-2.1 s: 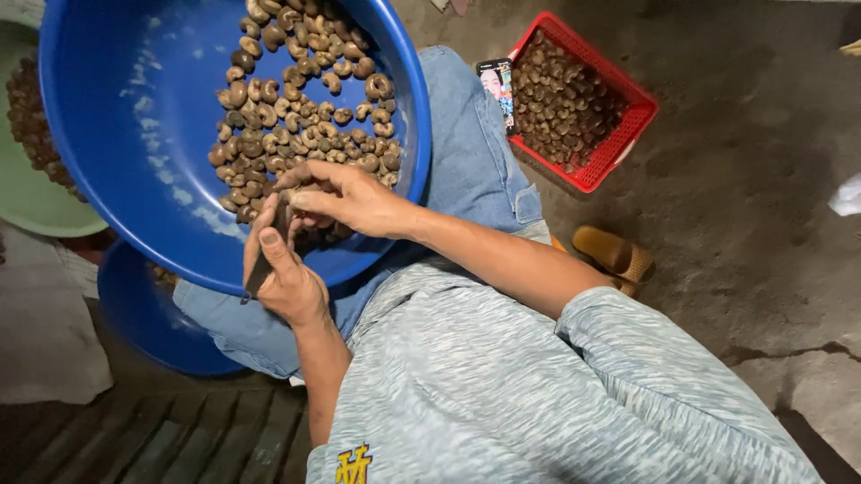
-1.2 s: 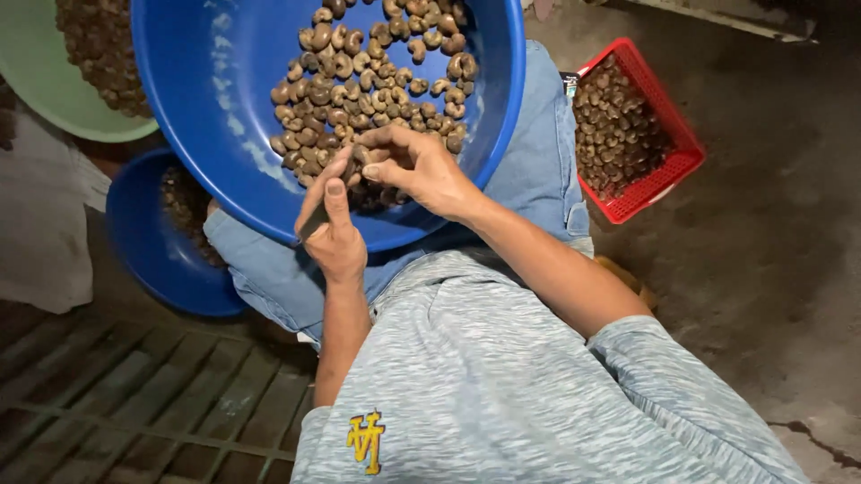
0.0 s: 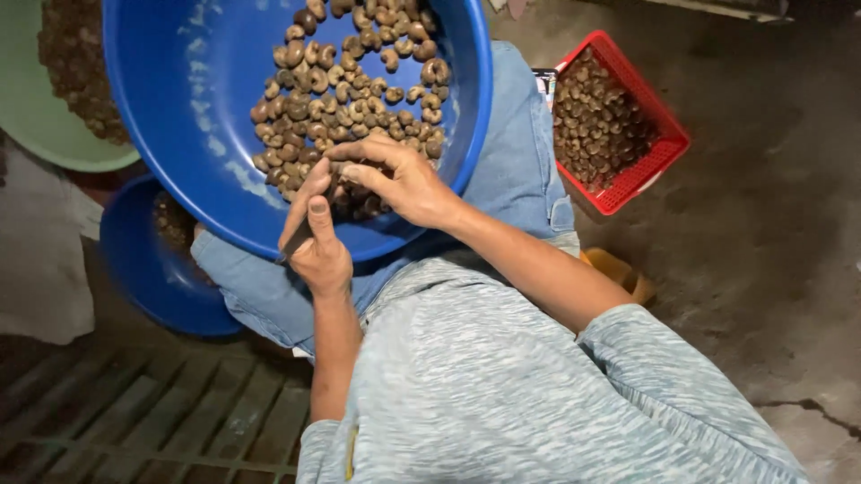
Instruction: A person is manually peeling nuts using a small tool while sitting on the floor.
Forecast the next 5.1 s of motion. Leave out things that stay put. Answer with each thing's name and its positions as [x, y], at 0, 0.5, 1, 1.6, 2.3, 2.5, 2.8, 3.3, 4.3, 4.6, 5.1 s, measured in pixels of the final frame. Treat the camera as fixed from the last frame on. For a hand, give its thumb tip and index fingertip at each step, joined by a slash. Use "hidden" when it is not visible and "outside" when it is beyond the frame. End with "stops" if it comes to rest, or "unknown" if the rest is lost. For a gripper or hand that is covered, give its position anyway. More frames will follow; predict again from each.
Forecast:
brown cashew nut: [338, 169] [346, 156] [344, 166] [343, 159] [344, 159] [402, 97] hidden hidden hidden hidden hidden
right hand: [354, 164]/[334, 146] [356, 160]/[343, 136] [357, 167]/[341, 143] [356, 161]/[341, 138] [357, 165]/[345, 145] [404, 118]/[399, 91] [618, 53]/[619, 44] [633, 138]/[628, 138] [376, 91]/[373, 83] [365, 126]/[359, 99] [354, 179]/[346, 157]

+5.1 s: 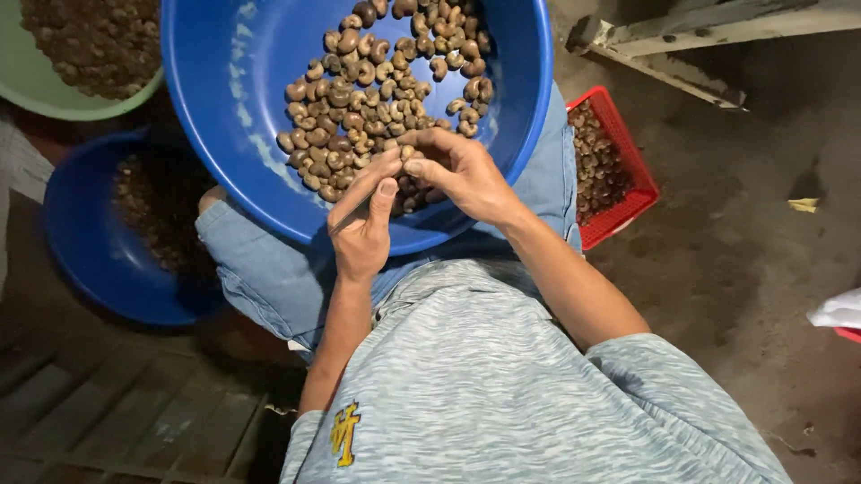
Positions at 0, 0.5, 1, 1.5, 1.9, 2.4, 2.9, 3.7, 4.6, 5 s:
small dark peeling knife: [359, 210] [353, 201] [359, 193] [356, 195] [355, 201] [353, 203] [351, 205] [363, 200] [354, 192] [352, 197]
brown cashew nut: [408, 155] [412, 150] [419, 149] [416, 146] [407, 147] [407, 145] [505, 108] hidden hidden hidden
left hand: [384, 179]/[398, 156] [380, 174]/[390, 154] [383, 168]/[395, 151] [381, 169]/[393, 149] [382, 173]/[393, 151] [382, 178]/[395, 158] [390, 182]/[393, 162] [387, 177]/[396, 159] [370, 160]/[379, 141] [369, 168]/[377, 145]
right hand: [410, 164]/[403, 140] [421, 159]/[406, 138] [422, 160]/[417, 125] [430, 151]/[411, 130] [420, 151]/[408, 135] [423, 148]/[409, 141] [505, 114]/[502, 101] [645, 117]/[669, 87] [399, 183]/[401, 159] [424, 140]/[433, 123]

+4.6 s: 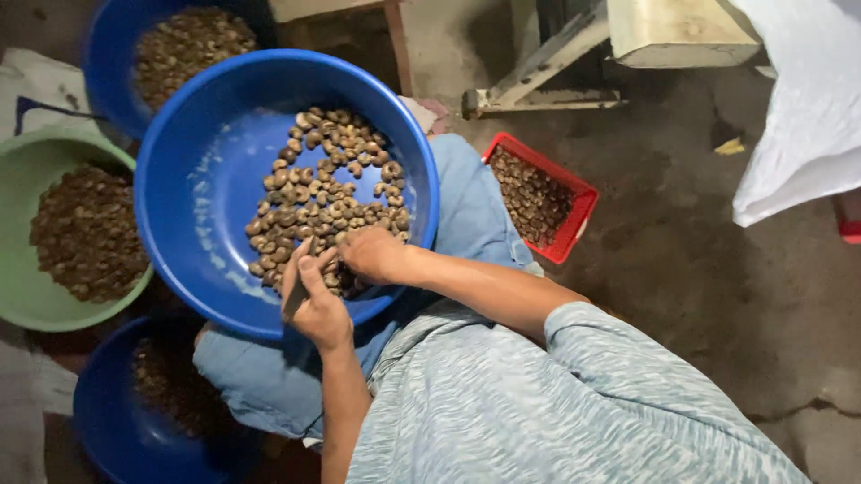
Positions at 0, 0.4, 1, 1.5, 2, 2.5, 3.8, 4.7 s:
brown cashew nut: hidden [339, 229] [334, 232] [331, 229] [336, 231] [334, 231] [330, 226] [412, 128]
left hand: [300, 256]/[304, 240] [303, 263]/[306, 244] [305, 261]/[312, 238] [308, 257]/[315, 234] [313, 256]/[319, 235] [314, 255]/[321, 234] [322, 252]/[326, 231] [310, 263]/[310, 248]
right hand: [355, 271]/[348, 251] [345, 226]/[349, 211] [339, 236]/[342, 217] [339, 229]/[337, 215] [341, 234]/[332, 220] [339, 236]/[328, 219] [339, 232]/[325, 220] [424, 137]/[415, 127]

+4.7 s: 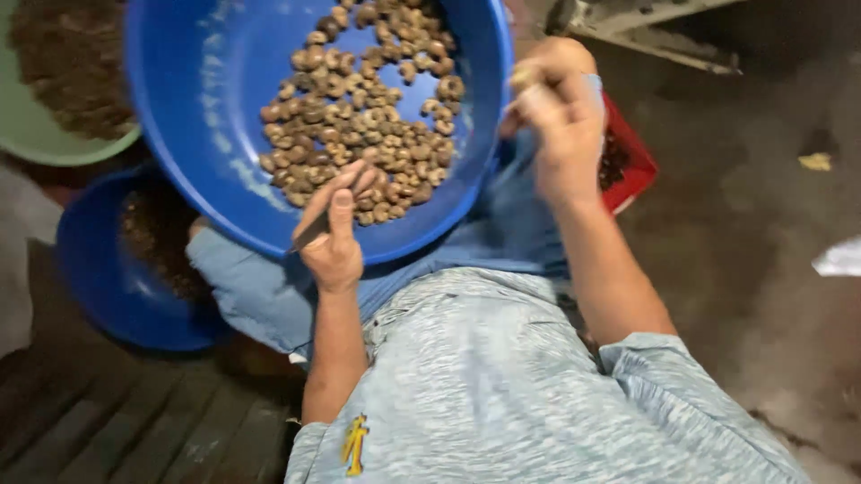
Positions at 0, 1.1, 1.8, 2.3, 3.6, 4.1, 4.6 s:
small dark peeling knife: [319, 223] [315, 167] [314, 178] [316, 182] [350, 203] stops
left hand: [348, 196]/[351, 177] [345, 145]/[348, 125] [333, 155]/[348, 135] [346, 159]/[346, 140] [376, 172]/[390, 151] stops
right hand: [532, 95]/[526, 76] [566, 45]/[573, 10] [451, 160]/[457, 159] [459, 113]/[455, 95] [409, 169]/[413, 140] [411, 163]/[408, 134] [409, 155]/[403, 133]

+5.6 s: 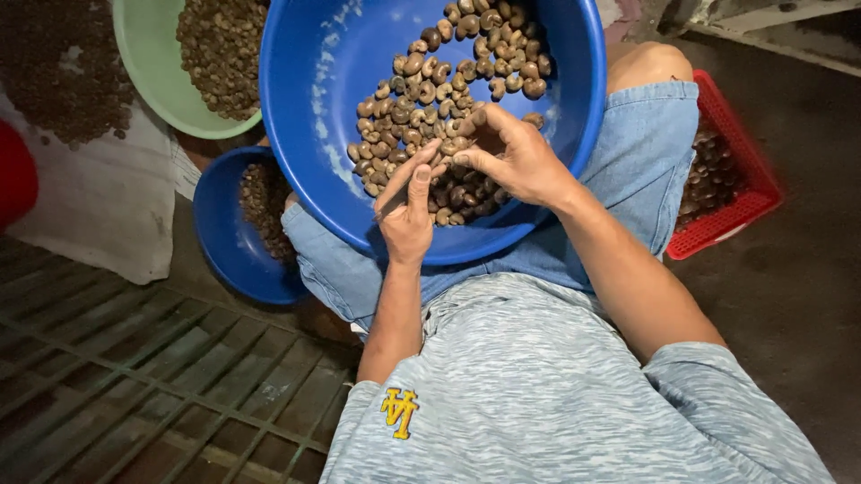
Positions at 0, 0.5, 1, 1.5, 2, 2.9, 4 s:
small dark peeling knife: [398, 196] [404, 199] [399, 200] [400, 201] [398, 201] [408, 182] hidden
brown cashew nut: [452, 147] [452, 141] [452, 143] [451, 144] [454, 145] [625, 79] hidden
right hand: [462, 152]/[463, 127] [462, 149]/[459, 133] [464, 150]/[458, 131] [465, 148]/[458, 128] [459, 159]/[455, 133] [609, 107]/[643, 67] [694, 141]/[761, 98]

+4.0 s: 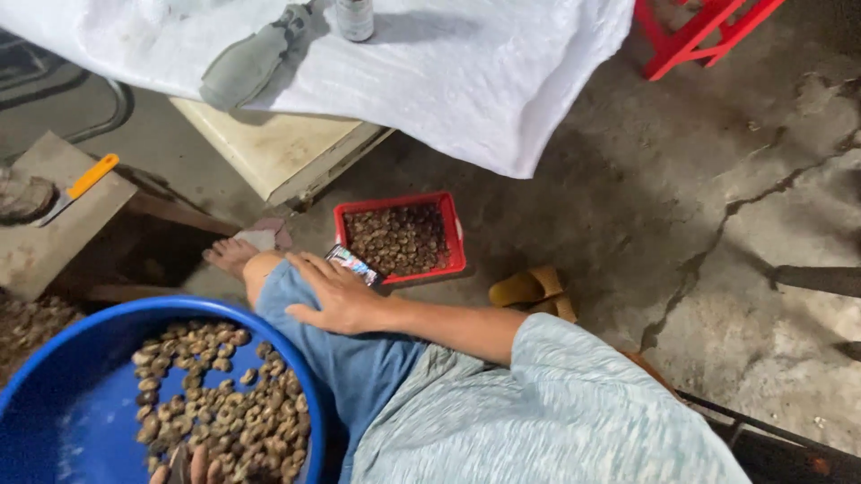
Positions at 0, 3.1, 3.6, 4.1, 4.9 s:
right hand: [291, 308]/[289, 254] [283, 409]/[278, 404] unknown

